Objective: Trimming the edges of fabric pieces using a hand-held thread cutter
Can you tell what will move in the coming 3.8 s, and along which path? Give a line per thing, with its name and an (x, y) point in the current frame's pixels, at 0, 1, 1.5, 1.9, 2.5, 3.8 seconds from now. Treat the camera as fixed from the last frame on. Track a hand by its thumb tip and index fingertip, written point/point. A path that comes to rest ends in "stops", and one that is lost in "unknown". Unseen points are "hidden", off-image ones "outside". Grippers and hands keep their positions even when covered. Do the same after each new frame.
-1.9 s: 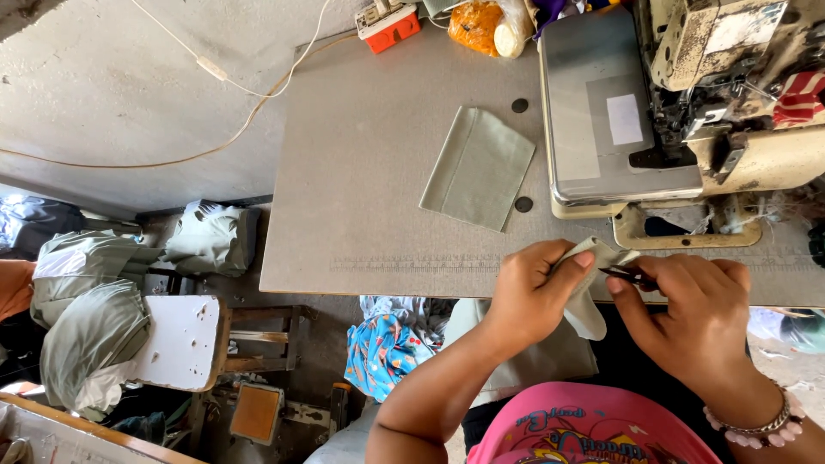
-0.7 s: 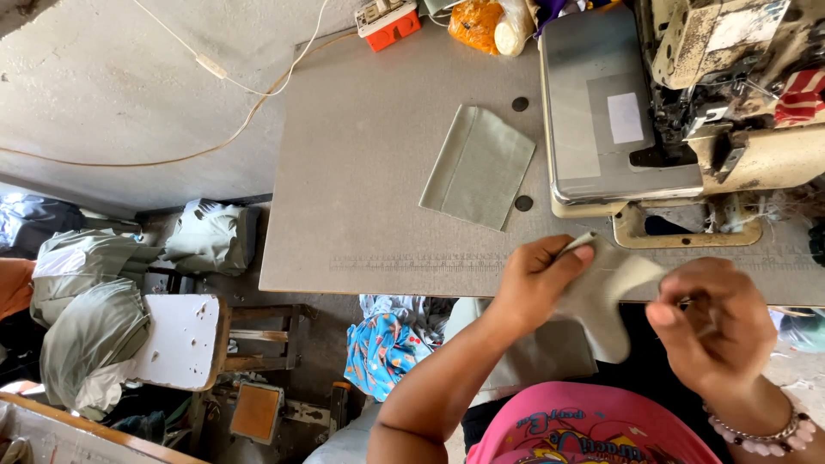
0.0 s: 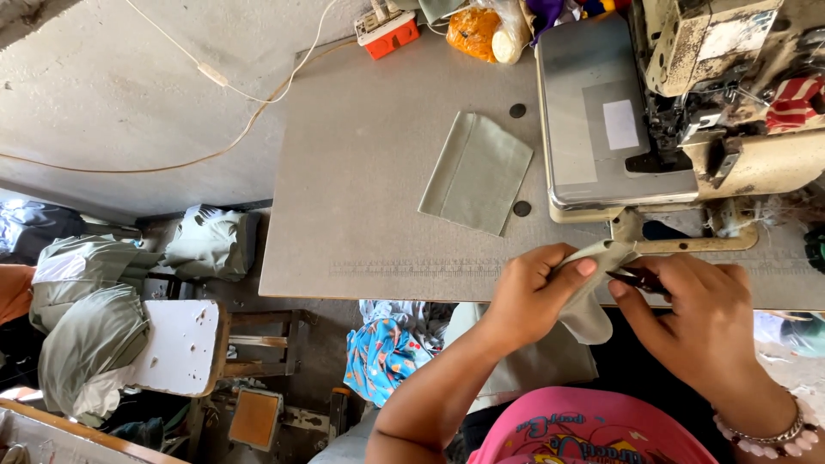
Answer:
grey-green fabric piece: (590, 286) (591, 285) (598, 281) (591, 282) (602, 274) (590, 282)
black thread cutter: (638, 278) (632, 280) (651, 299) (629, 282) (647, 299) (626, 281)
left hand: (590, 263)/(578, 284) (588, 260)/(550, 287) (587, 256)/(561, 285) (590, 259)/(550, 286) stops

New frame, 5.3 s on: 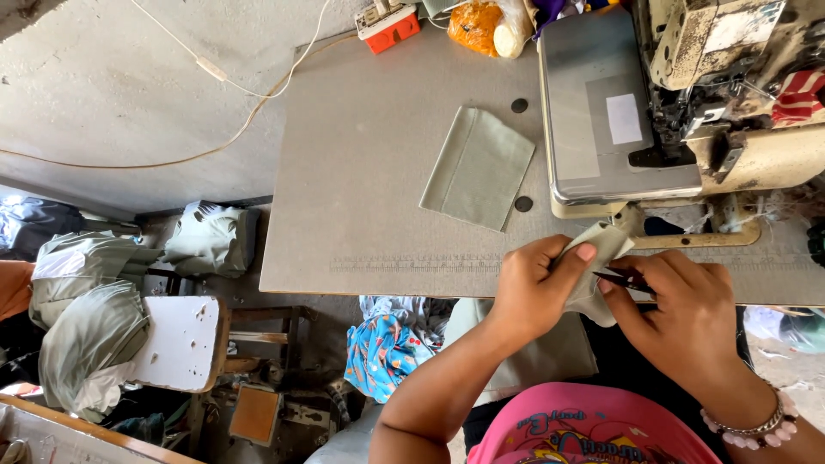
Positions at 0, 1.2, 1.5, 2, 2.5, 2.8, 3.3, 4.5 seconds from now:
grey-green fabric piece: (594, 268) (599, 254) (601, 278) (600, 278) (603, 308) (607, 318) (604, 306) (594, 288)
black thread cutter: (627, 280) (641, 290) (666, 294) (657, 295) (664, 314) (655, 347) hidden (638, 303)
left hand: (587, 248)/(552, 279) (601, 256)/(588, 264) (591, 249)/(573, 273) (594, 252)/(576, 275) (619, 268)/(589, 292) (624, 267)/(592, 296) (622, 285)/(600, 296) (597, 257)/(565, 289)
right hand: (611, 278)/(618, 272) (612, 281)/(602, 272) (625, 291)/(620, 299) (617, 293)/(614, 301) (638, 307)/(637, 322) (649, 311)/(652, 326) (704, 253)/(690, 222) (620, 311)/(632, 299)

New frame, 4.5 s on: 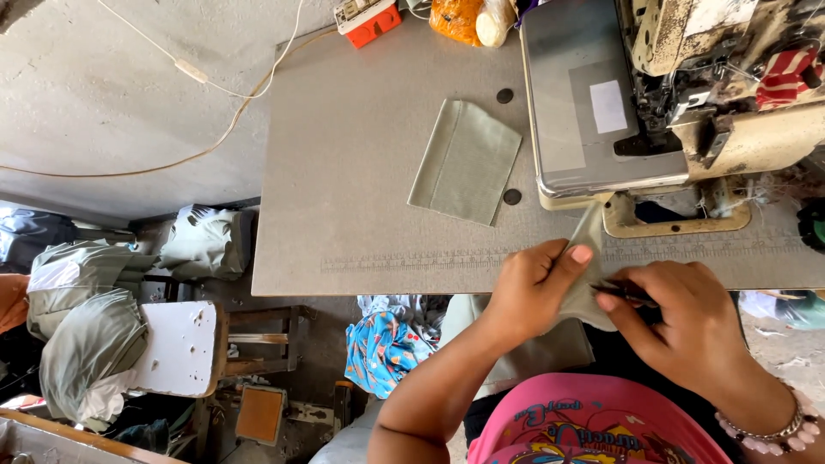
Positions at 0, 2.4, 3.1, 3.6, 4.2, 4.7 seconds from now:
grey-green fabric piece: (583, 281) (641, 282) (638, 305) (578, 274) (579, 276) (591, 282)
black thread cutter: (628, 294) hidden (744, 257) (674, 256) (635, 262) (651, 272)
left hand: (584, 250)/(554, 283) (627, 310)/(617, 298) (620, 303)/(613, 295) (571, 223)/(545, 259) (572, 232)/(541, 266) (583, 238)/(555, 273)
right hand: (611, 302)/(622, 290) (704, 260)/(707, 240) (685, 264)/(687, 245) (636, 262)/(649, 242) (620, 270)/(627, 249) (628, 273)/(636, 257)

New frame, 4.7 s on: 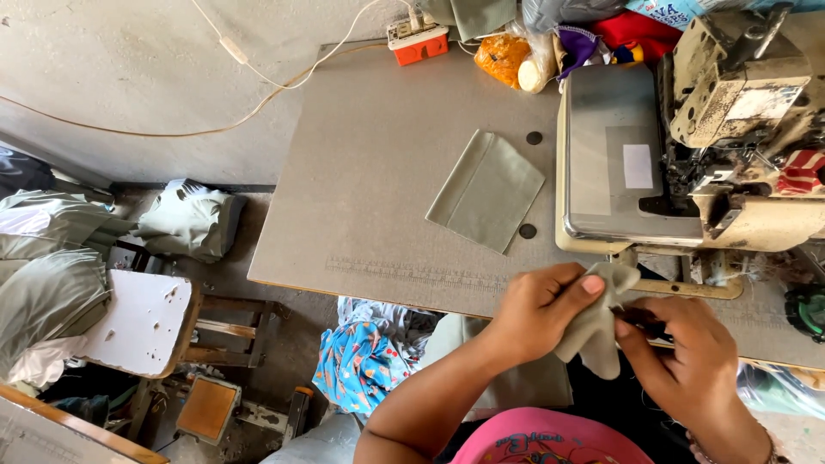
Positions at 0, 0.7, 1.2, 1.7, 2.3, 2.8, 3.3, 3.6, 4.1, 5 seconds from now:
grey-green fabric piece: (597, 322) (620, 324) (587, 322) (594, 322) (601, 319) (596, 321) (595, 319) (596, 322) (601, 310) (613, 310)
black thread cutter: (646, 325) (643, 320) (641, 317) (642, 318) (649, 321) (643, 318) (641, 319) (643, 321) (648, 321) (692, 344)
left hand: (597, 280)/(564, 309) (619, 290)/(591, 309) (606, 274)/(564, 300) (606, 274)/(566, 301) (606, 271)/(568, 298) (611, 275)/(574, 303) (605, 271)/(568, 299) (610, 274)/(579, 303) (603, 268)/(566, 297) (606, 271)/(572, 299)
right hand: (625, 322)/(634, 308) (627, 348)/(652, 354) (622, 321)/(629, 301) (620, 319)/(630, 304) (624, 319)/(636, 310) (621, 317)/(630, 308) (620, 318)/(631, 307) (620, 319)/(627, 306) (620, 320)/(633, 304) (649, 337)/(667, 312)

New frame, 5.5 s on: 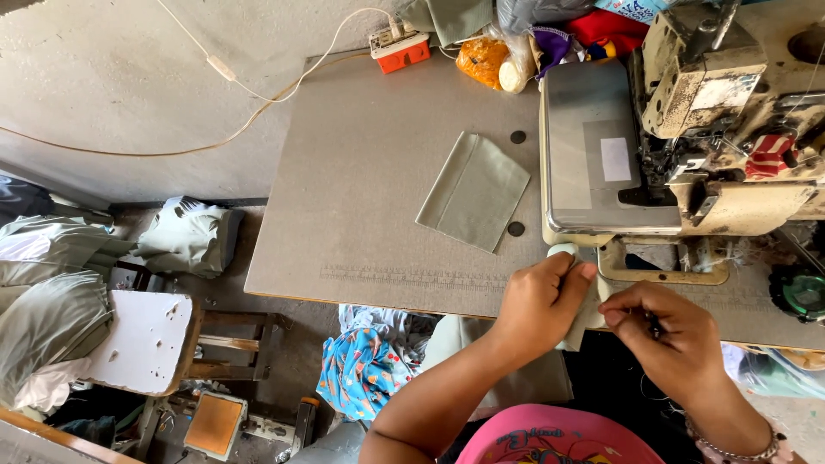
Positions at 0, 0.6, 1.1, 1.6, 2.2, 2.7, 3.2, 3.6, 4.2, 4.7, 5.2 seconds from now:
grey-green fabric piece: (586, 309) (590, 337) (588, 325) (588, 329) (620, 319) (590, 347) (486, 359) (519, 377) stops
grey-green fabric piece: (473, 191) (473, 191) (473, 191) (473, 191) (473, 191) (473, 191) (473, 191) (488, 187) (495, 220) (537, 285) (544, 289)
black thread cutter: (654, 324) (673, 334) (638, 375) (778, 295) (699, 332) (724, 342) (548, 396) (561, 397) (601, 364) (593, 302) (587, 300)
left hand: (589, 267)/(557, 293) (610, 285)/(584, 309) (617, 287)/(595, 313) (619, 318)/(579, 324) (608, 316)/(609, 306) (501, 358)/(499, 340) (448, 409)/(447, 391) (465, 204)/(464, 200) (494, 210)/(471, 211) (552, 257)/(529, 276) (566, 263)/(542, 284)
right hand: (614, 313)/(605, 315) (633, 328)/(628, 340) (627, 335)/(631, 354) (723, 287)/(706, 254) (642, 322)/(668, 313) (679, 353)/(667, 356) (552, 408)/(534, 382) (550, 404)/(539, 376) (573, 370)/(572, 337) (581, 310)/(591, 290) (581, 311)/(589, 288)

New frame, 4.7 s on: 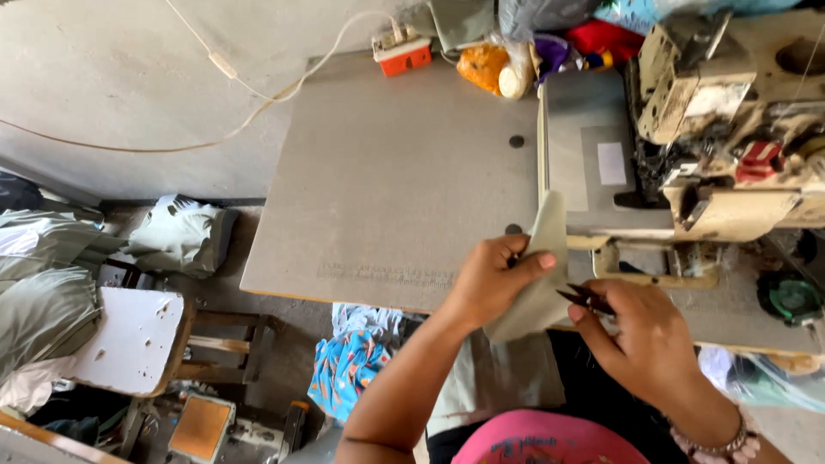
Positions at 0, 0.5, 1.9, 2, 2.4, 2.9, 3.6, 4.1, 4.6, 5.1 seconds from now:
grey-green fabric piece: (538, 281) (544, 285) (594, 307) (592, 308) (593, 309) (601, 314) (599, 309) (601, 316) (596, 310) (597, 310)
black thread cutter: (589, 302) (584, 300) (645, 306) (646, 307) (645, 306) (648, 312) (643, 307) (667, 344) (642, 310) (641, 309)
left hand: (551, 257)/(528, 275) (564, 262)/(540, 283) (603, 283)/(560, 300) (605, 284)/(562, 301) (604, 286)/(564, 303) (609, 289)/(570, 305) (605, 284)/(568, 301) (605, 282)/(582, 299) (601, 281)/(570, 300) (603, 282)/(565, 300)
right hand: (577, 309)/(587, 290) (577, 310)/(585, 288) (628, 306)/(636, 293) (628, 305)/(636, 294) (626, 303)/(635, 293) (626, 309)/(637, 297) (626, 304)/(633, 294) (628, 329)/(645, 317) (622, 306)/(630, 297) (621, 305)/(630, 297)

